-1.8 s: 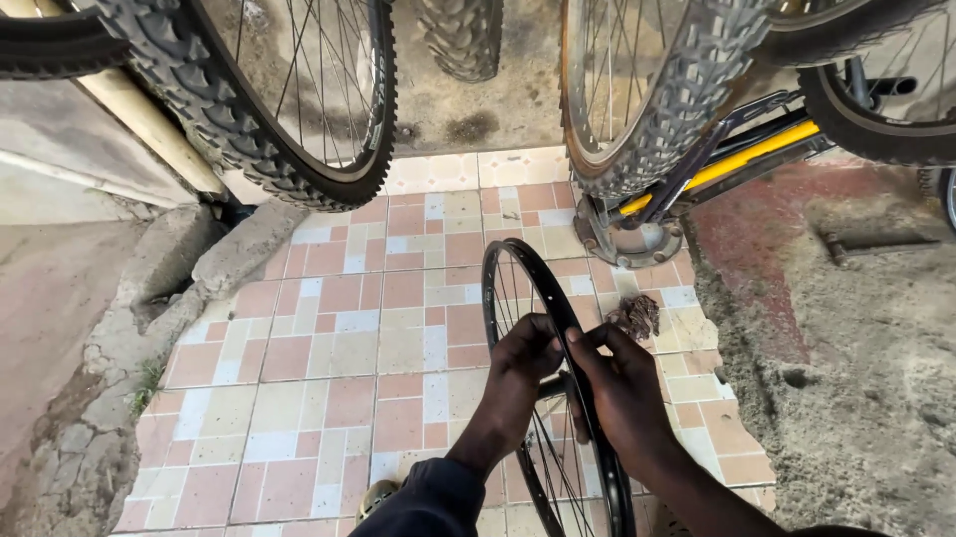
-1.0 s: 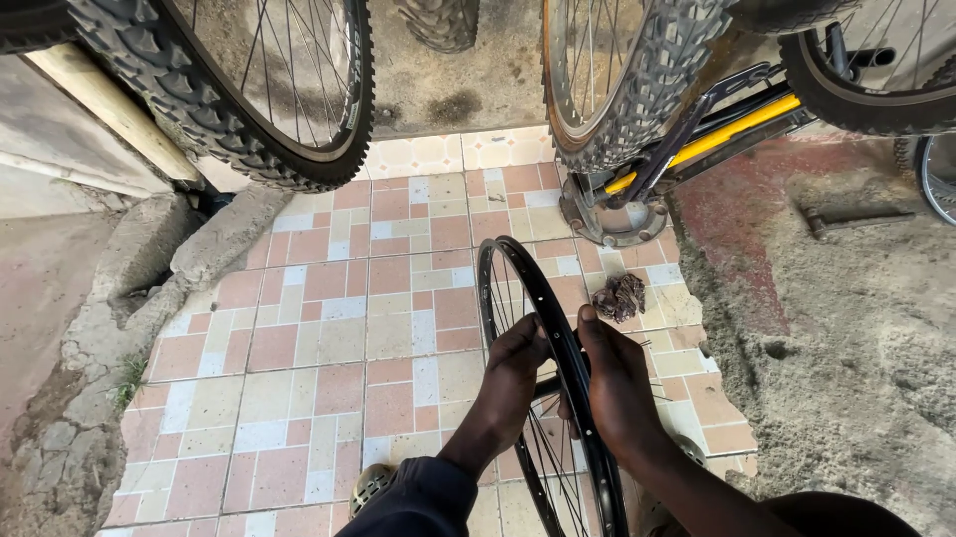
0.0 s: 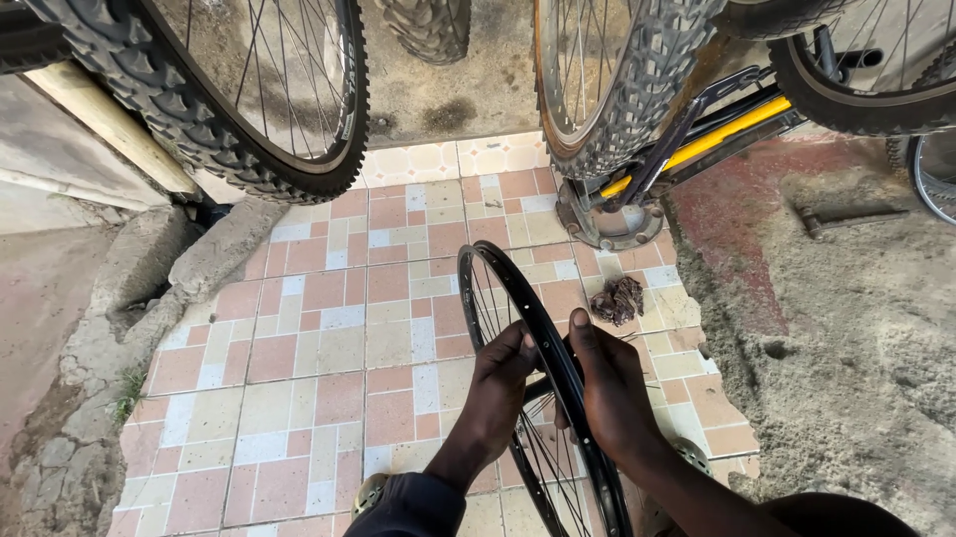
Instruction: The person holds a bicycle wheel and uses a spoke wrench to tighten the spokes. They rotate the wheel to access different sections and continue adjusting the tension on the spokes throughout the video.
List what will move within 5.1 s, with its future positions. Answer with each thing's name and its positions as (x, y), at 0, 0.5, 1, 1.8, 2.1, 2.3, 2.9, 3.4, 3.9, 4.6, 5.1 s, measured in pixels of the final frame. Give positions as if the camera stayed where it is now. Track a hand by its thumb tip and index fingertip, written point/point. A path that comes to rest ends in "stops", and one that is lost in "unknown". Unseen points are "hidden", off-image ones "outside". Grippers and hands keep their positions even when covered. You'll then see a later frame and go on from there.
black bicycle wheel without tire: (541, 388) (539, 403) (525, 384) (501, 389) (493, 385) (497, 374) (479, 363) (502, 366) (523, 382) (506, 344) (551, 365)
left hand: (542, 337)/(557, 354) (532, 323)/(542, 329) (527, 320)/(541, 333) (503, 307)/(517, 316) (490, 303)/(501, 315) (492, 306)/(495, 322) (483, 302)/(500, 300) (476, 291)/(489, 292) (525, 346)/(525, 340) (485, 304)/(498, 316) (513, 316)/(527, 334)
right hand: (578, 316)/(559, 374) (555, 341)/(560, 342) (560, 328)/(570, 308) (555, 408)/(548, 404) (548, 397)/(546, 401) (561, 395)/(546, 393) (560, 373)/(577, 372) (568, 322)/(574, 325) (555, 321)/(564, 323) (605, 320)/(600, 263) (605, 287)/(577, 305)

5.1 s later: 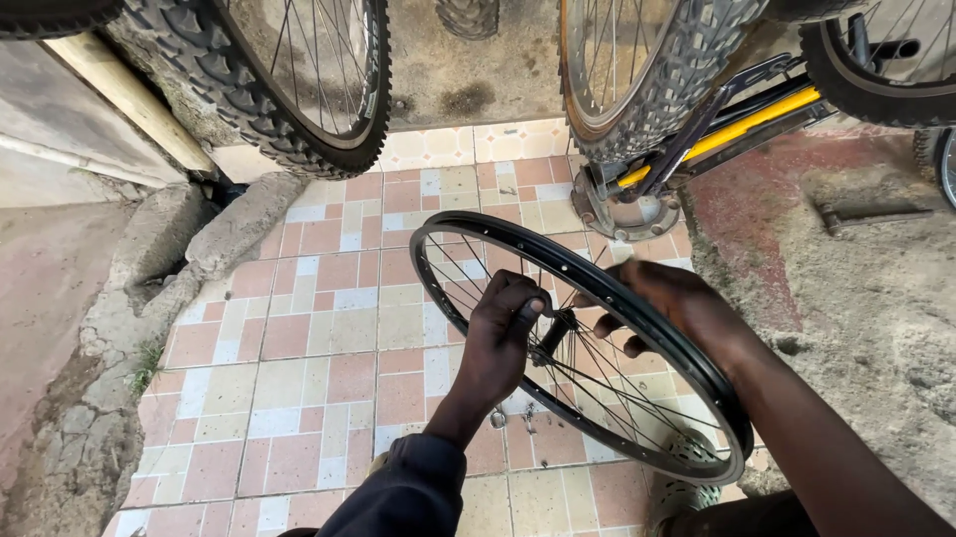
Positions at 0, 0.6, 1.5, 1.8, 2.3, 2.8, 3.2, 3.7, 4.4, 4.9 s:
black bicycle wheel without tire: (572, 345) (507, 337) (537, 342) (549, 351) (585, 381) (588, 393) (578, 400) (590, 395) (548, 358) (502, 348)
left hand: (536, 295)/(549, 313) (489, 272)/(499, 294) (506, 275)/(517, 301) (547, 296)/(553, 326) (599, 346)/(602, 376) (585, 332)/(595, 363) (583, 332)/(593, 368) (579, 318)/(590, 349) (524, 281)/(536, 304) (467, 267)/(488, 279)
right hand: (630, 268)/(599, 287) (537, 406)/(533, 391) (573, 311)/(538, 285) (546, 334)/(540, 345) (567, 278)/(566, 290) (546, 330)/(552, 289) (548, 339)/(551, 308) (549, 343)/(553, 331) (528, 398)/(520, 395) (599, 353)/(589, 359)

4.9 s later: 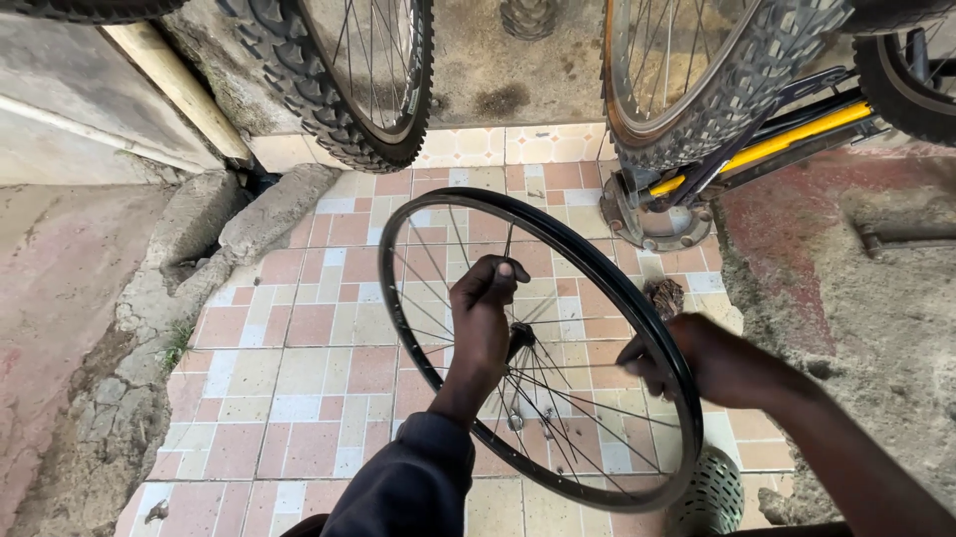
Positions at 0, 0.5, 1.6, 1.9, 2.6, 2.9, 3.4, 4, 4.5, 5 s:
black bicycle wheel without tire: (536, 348) (538, 349) (583, 371) (584, 383) (576, 395) (586, 381) (584, 365) (571, 411) (566, 410) (561, 385)
left hand: (508, 264)/(528, 277) (513, 271)/(533, 280) (579, 318)/(595, 333) (584, 320)/(596, 345) (585, 361)/(590, 353) (596, 353)/(595, 355) (565, 312)/(583, 338) (555, 340)/(557, 369) (543, 366)/(548, 399) (562, 364)/(566, 391)
right hand: (633, 360)/(622, 365) (614, 341)/(586, 317) (630, 344)/(603, 305) (640, 336)/(620, 299) (652, 348)/(632, 317) (649, 343)/(634, 304) (618, 339)/(602, 297) (650, 312)/(655, 314) (576, 440)/(586, 431) (556, 401)/(559, 404)

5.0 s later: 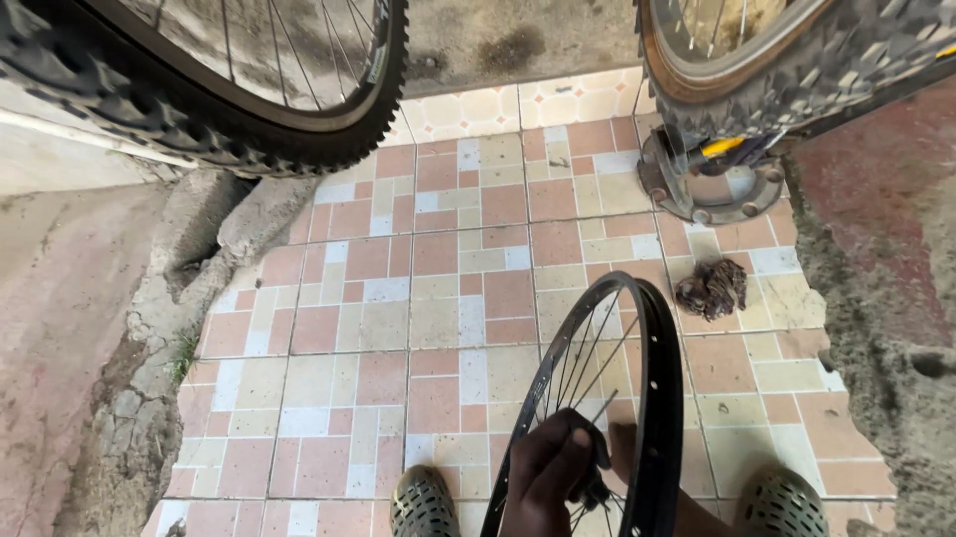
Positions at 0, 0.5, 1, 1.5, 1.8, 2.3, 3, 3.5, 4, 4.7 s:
black bicycle wheel without tire: (589, 462) (566, 473) (622, 517) (642, 524) (640, 513) outside outside outside outside outside
left hand: (589, 433)/(595, 470) (560, 413)/(572, 447) (625, 434)/(650, 459) (645, 449)/(659, 465) (642, 461)/(651, 484) (636, 473)/(653, 498) (669, 469)/(679, 441) (673, 482)/(688, 455) (673, 487)/(689, 481) (685, 479)/(692, 468)
right hand: (590, 411)/(594, 412) (643, 374)/(634, 381) (745, 422)/(746, 408) (702, 424)/(698, 417) (696, 452)/(691, 445) (690, 489)/(686, 483) (684, 452)/(670, 432) (697, 464)/(678, 431) (708, 478)/(684, 475) (706, 473)/(686, 473)

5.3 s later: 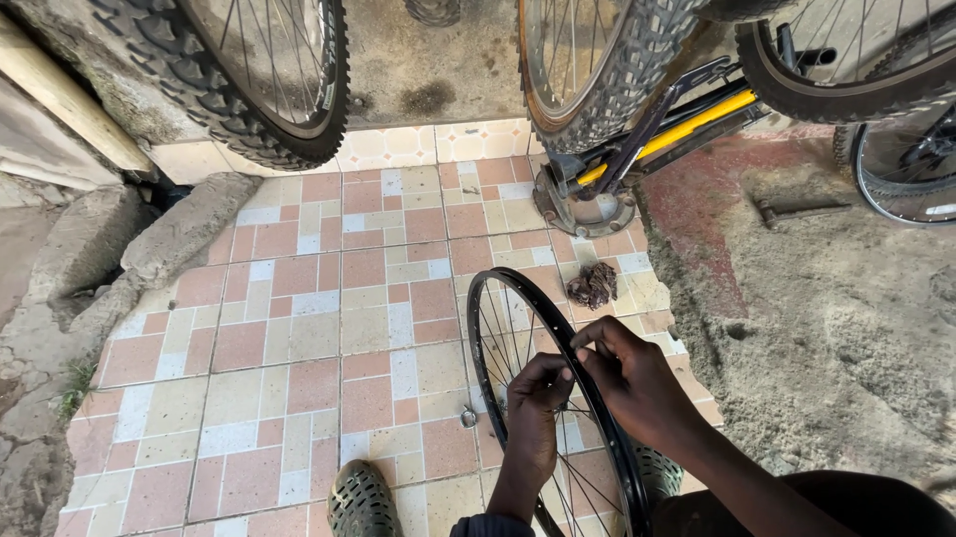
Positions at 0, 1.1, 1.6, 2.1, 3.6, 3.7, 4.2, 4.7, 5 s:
black bicycle wheel without tire: (556, 418) (559, 418) (561, 414) (557, 413) (533, 419) (532, 420) (538, 421) stops
left hand: (573, 373)/(574, 371) (572, 378)/(574, 374) (576, 377)/(581, 373) (571, 377)/(578, 375) (538, 382)/(537, 383) (539, 381)/(537, 384) (546, 385)/(543, 389) (548, 386)/(533, 397) (549, 387)/(536, 392)
right hand: (582, 353)/(574, 352) (580, 363)/(567, 355) (583, 366)/(572, 365) (578, 363)/(570, 366) (549, 366)/(539, 361) stops

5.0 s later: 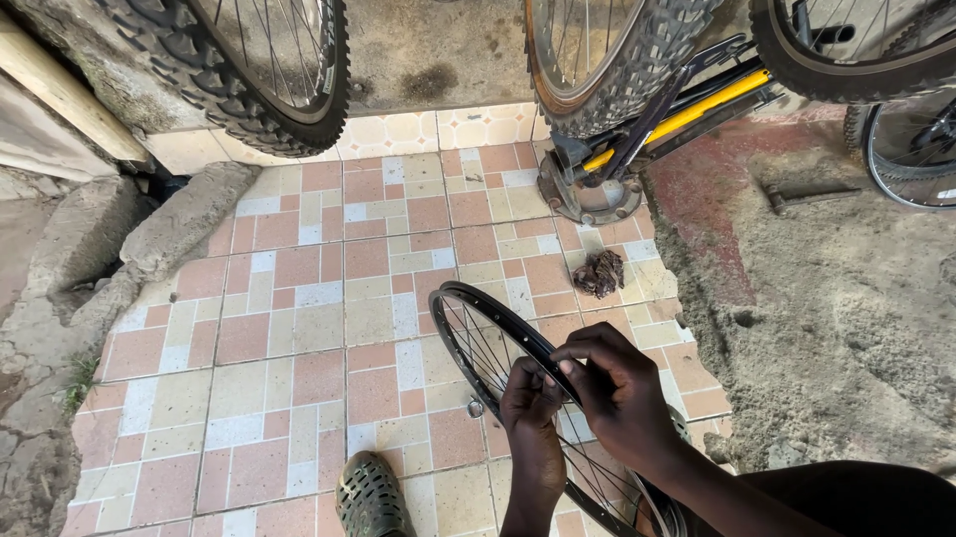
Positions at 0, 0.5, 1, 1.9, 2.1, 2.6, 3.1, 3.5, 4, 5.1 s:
left hand: (563, 381)/(549, 386) (564, 379)/(551, 389) (563, 380)/(552, 386) (565, 384)/(552, 388) (565, 380)/(554, 387) (566, 382)/(553, 387) (564, 378)/(553, 378) (563, 380)/(565, 374) (564, 371)/(567, 367) (562, 373)/(561, 360)

